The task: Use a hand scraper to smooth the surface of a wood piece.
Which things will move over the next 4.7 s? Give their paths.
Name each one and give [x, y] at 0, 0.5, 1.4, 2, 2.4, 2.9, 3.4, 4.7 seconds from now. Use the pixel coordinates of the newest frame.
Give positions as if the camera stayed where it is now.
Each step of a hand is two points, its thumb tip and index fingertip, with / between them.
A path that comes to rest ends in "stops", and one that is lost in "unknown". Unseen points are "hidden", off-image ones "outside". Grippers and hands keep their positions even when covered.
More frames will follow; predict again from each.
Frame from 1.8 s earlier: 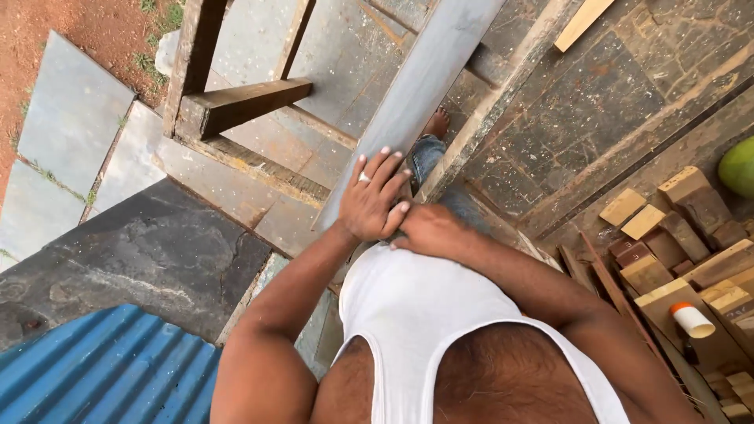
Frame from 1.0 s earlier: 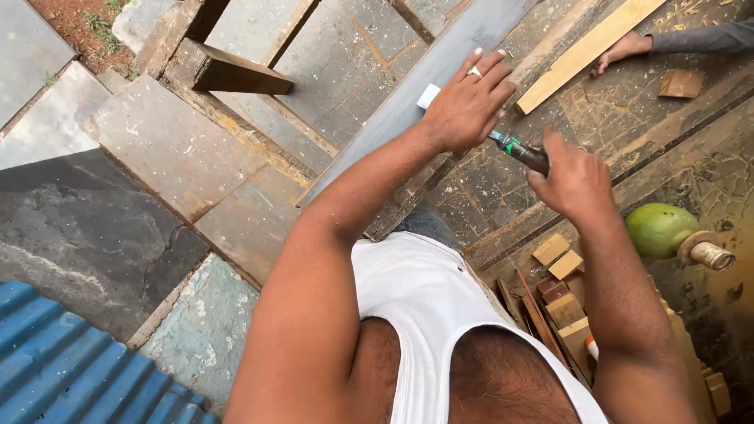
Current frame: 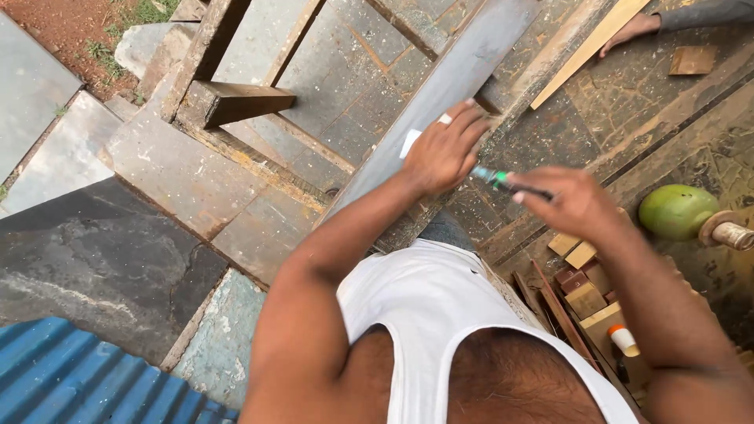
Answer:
steel hand scraper with dark handle and green band: [479, 173] [532, 117] [436, 232] [446, 217] [514, 131] [458, 193] [431, 231] [436, 229]
left hand: [471, 147]/[486, 119] [516, 97]/[540, 59] [423, 215]/[438, 188] [431, 199]/[445, 169] [503, 110]/[527, 71] [447, 171]/[460, 140] [422, 199]/[437, 168] [426, 205]/[437, 176]
right hand: [516, 199]/[507, 178] [562, 148]/[555, 133] [472, 254]/[462, 240] [479, 241]/[473, 224] [547, 163]/[546, 144] [490, 217]/[484, 202] [469, 249]/[460, 233] [463, 258]/[456, 240]

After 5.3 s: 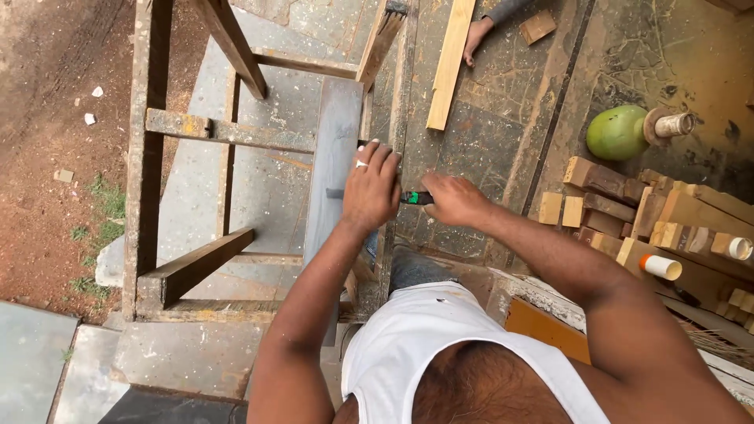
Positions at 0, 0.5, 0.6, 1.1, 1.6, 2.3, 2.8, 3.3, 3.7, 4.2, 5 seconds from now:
steel hand scraper with dark handle and green band: [403, 197] [391, 212] [384, 214] hidden hidden hidden [402, 150] [395, 182] hidden hidden [406, 186]
left hand: [392, 178]/[391, 151] [384, 184]/[370, 158] [386, 188]/[372, 160] [375, 264]/[362, 238] [381, 215]/[369, 187] [376, 248]/[368, 220] [386, 146]/[376, 120] [384, 167]/[376, 140] [373, 256]/[365, 230] [386, 184]/[377, 155] [394, 154]/[382, 128]
right hand: [430, 207]/[432, 190] [419, 222]/[408, 199] [397, 231]/[386, 211] [374, 307]/[374, 289] [381, 267]/[381, 245] [376, 290]/[369, 267] [384, 202]/[380, 181] [379, 218]/[377, 199] [375, 306]/[366, 275] [384, 234]/[381, 212] [436, 197]/[445, 178]

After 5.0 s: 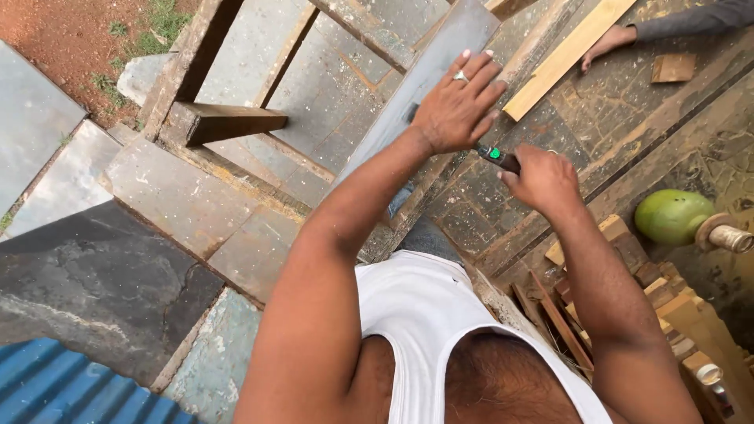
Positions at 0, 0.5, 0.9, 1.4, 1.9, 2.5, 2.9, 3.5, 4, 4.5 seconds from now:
steel hand scraper with dark handle and green band: [481, 148] [461, 163] [446, 171] [399, 233] [441, 182] [476, 138] [445, 196] [548, 350] [502, 319] [489, 301]
left hand: [494, 109]/[499, 73] [460, 143]/[464, 114] [437, 146]/[444, 117] [394, 205]/[400, 179] [435, 158]/[439, 135] [477, 108]/[488, 67] [349, 209]/[332, 186] [363, 264]/[341, 274] [433, 343]/[434, 342] [451, 339]/[464, 341]
right hand: [501, 176]/[521, 163] [498, 193]/[492, 169] [480, 192]/[475, 172] [437, 247]/[429, 230] [477, 207]/[469, 192] [499, 174]/[495, 150] [448, 230]/[462, 204] [509, 354]/[514, 331] [481, 329]/[489, 319] [479, 317]/[492, 302]

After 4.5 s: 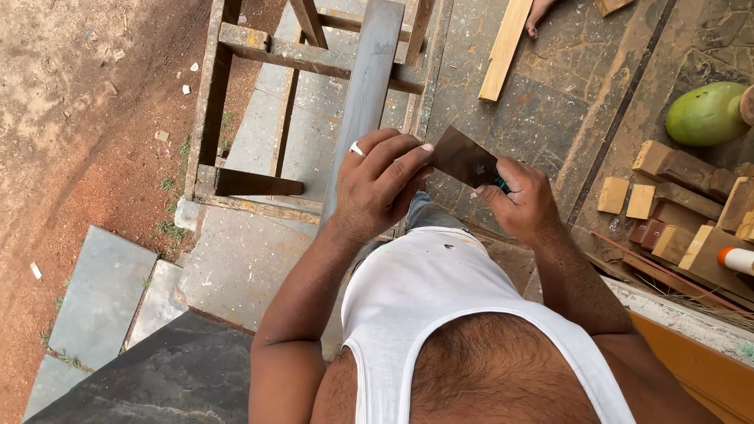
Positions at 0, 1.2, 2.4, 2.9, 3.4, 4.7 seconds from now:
steel hand scraper with dark handle and green band: [477, 166] [486, 169] [403, 135] [403, 122] hidden hidden
left hand: [433, 169]/[430, 146] [439, 164]/[449, 132] [427, 158]/[428, 140] [406, 95]/[391, 74] [402, 160]/[384, 139] [395, 159]/[378, 137]
right hand: [476, 184]/[481, 167] [484, 186]/[491, 166] [406, 134]/[409, 132] [398, 131]/[405, 126] [400, 186]/[399, 182] [391, 192]/[390, 192]

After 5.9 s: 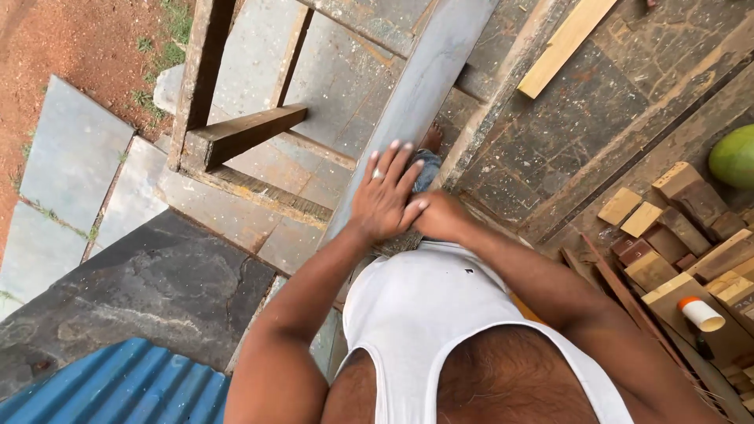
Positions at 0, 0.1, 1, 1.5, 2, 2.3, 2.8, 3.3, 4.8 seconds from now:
steel hand scraper with dark handle and green band: hidden hidden hidden [502, 143] [443, 209] [476, 154] [423, 229] [435, 224] [450, 200]
left hand: [425, 205]/[417, 164] [421, 203]/[411, 163] [506, 99]/[500, 40] [505, 122]/[502, 87] [436, 186]/[438, 157] [464, 127]/[474, 89] [409, 208]/[416, 178] [421, 204]/[426, 174] [435, 177]/[444, 146]
right hand: [413, 215]/[410, 212] [402, 221]/[402, 218] [473, 131]/[475, 130] [544, 172]/[560, 145] [476, 231]/[466, 213] [513, 178]/[504, 159] [457, 259]/[448, 244] [469, 249]/[461, 233] [482, 220]/[475, 205]

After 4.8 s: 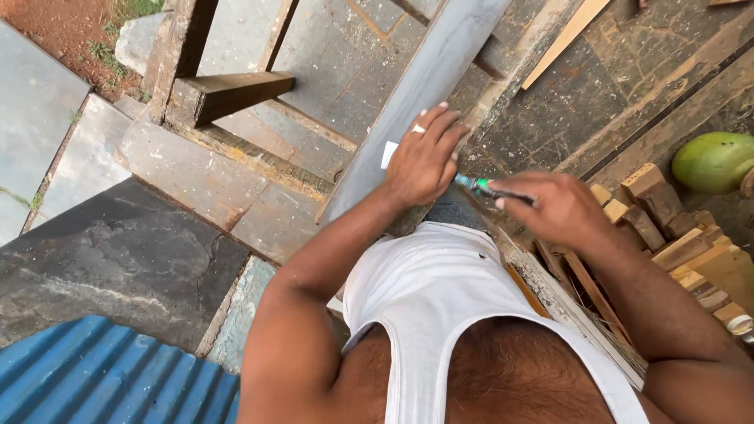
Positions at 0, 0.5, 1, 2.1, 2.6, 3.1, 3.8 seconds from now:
steel hand scraper with dark handle and green band: [465, 183] [442, 219] [489, 152] [474, 160] [462, 162] hidden hidden
left hand: [451, 158]/[463, 126] [433, 191]/[439, 158] [475, 121]/[488, 86] [493, 125]/[496, 84] [495, 133]/[488, 81] [470, 157]/[457, 108] [476, 144]/[467, 97]
right hand: [497, 204]/[490, 188] [477, 238]/[471, 220] [526, 181]/[521, 159] [498, 180]/[513, 162] [454, 177]/[464, 154] [430, 210]/[437, 183] [445, 195]/[449, 173]

